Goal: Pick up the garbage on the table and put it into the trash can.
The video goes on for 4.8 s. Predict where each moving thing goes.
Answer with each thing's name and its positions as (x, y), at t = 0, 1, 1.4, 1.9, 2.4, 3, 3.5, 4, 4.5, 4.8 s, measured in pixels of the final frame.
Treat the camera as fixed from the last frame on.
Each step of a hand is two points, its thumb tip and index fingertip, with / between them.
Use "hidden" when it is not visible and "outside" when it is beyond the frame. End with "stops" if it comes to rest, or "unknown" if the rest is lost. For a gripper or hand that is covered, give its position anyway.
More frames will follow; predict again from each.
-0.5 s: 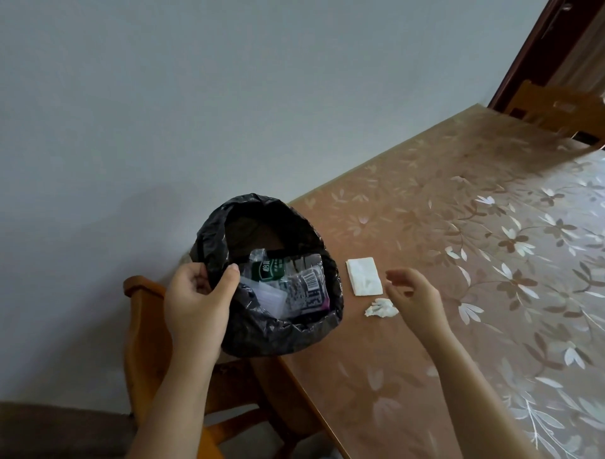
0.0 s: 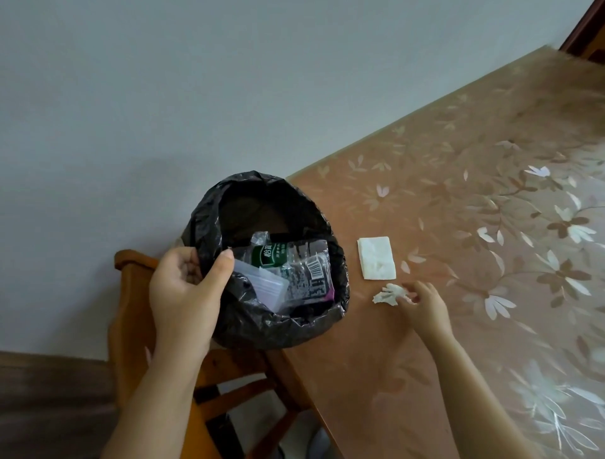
trash can with black bag: (268, 260) (277, 269) (277, 271) (264, 256) (264, 256) (264, 270) (269, 304) (302, 377) outside hidden
crumpled white tissue: (389, 294) (353, 237) (257, 251) hidden hidden hidden hidden hidden hidden hidden
folded white tissue: (376, 257) (376, 257) (376, 257) (376, 257) (375, 258) (381, 273) (292, 255) hidden hidden hidden
left hand: (227, 250)/(217, 250) (239, 251)/(226, 258) (237, 254)/(225, 262) (223, 248)/(213, 246) (218, 252)/(212, 254) (221, 255)/(210, 256) (226, 281)/(213, 287) (265, 343)/(251, 350) outside unknown
right hand: (400, 299)/(400, 288) (371, 228)/(372, 232) (310, 229)/(309, 205) (387, 262)/(389, 250) (383, 268)/(381, 261) (392, 277)/(393, 278) (313, 261)/(313, 252) (436, 421)/(445, 396) outside unknown

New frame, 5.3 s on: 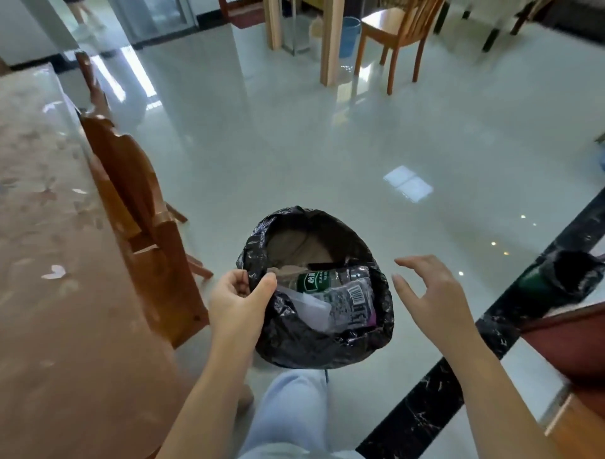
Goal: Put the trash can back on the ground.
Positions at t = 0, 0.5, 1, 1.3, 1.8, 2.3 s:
trash can with black bag: (316, 288) (286, 133) (242, 141) (238, 160) (258, 216) (271, 243)
left hand: (273, 273)/(262, 283) (262, 131)/(255, 146) (227, 147)/(225, 155) (234, 171)/(236, 171) (260, 231)/(265, 232) (279, 260)/(281, 259)
right hand: (393, 276)/(393, 262) (328, 123)/(327, 117) (258, 114)/(254, 113) (252, 134)/(247, 137) (267, 194)/(262, 195) (277, 220)/(273, 221)

